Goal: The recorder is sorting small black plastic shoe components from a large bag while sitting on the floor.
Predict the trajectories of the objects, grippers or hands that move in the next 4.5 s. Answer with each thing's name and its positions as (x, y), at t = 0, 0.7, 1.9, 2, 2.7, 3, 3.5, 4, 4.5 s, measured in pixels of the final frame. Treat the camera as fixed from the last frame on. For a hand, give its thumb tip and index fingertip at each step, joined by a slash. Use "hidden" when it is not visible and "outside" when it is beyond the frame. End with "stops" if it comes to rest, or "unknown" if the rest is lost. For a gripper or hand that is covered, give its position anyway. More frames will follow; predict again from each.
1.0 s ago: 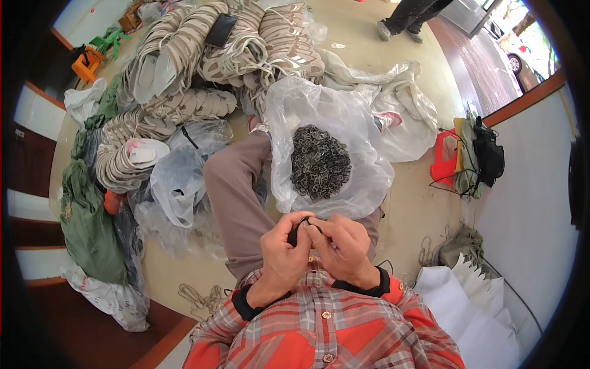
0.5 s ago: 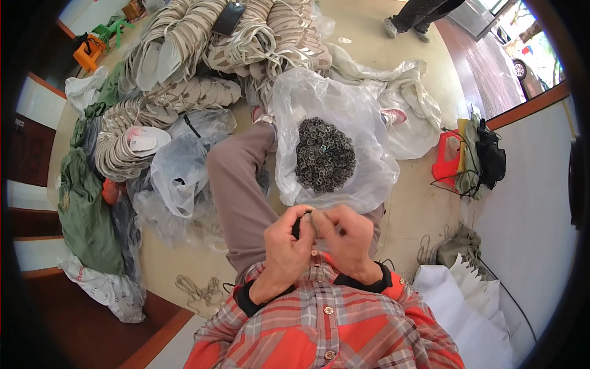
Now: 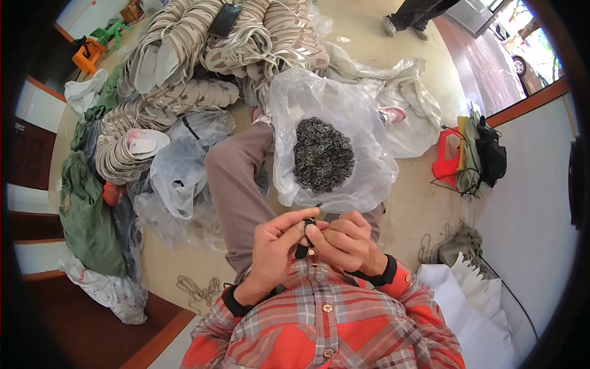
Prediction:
black shoe strap: (303, 242) (307, 201) (298, 208) (298, 209) (301, 211) (301, 211) (310, 205) (302, 198) (284, 195)
left hand: (302, 223)/(314, 211) (299, 207)/(299, 179) (308, 221)/(310, 210) (308, 222)/(310, 211) (304, 222)/(309, 207) (292, 208)/(296, 199) (306, 209)/(307, 197) (302, 200)/(303, 209) (283, 200)/(288, 206)
right hand: (313, 241)/(312, 229) (319, 212)/(316, 203) (317, 215)/(314, 211) (316, 216)/(314, 212) (312, 221)/(308, 208) (311, 221)/(308, 208) (313, 211)/(313, 206) (313, 205)/(314, 207) (297, 198)/(299, 204)

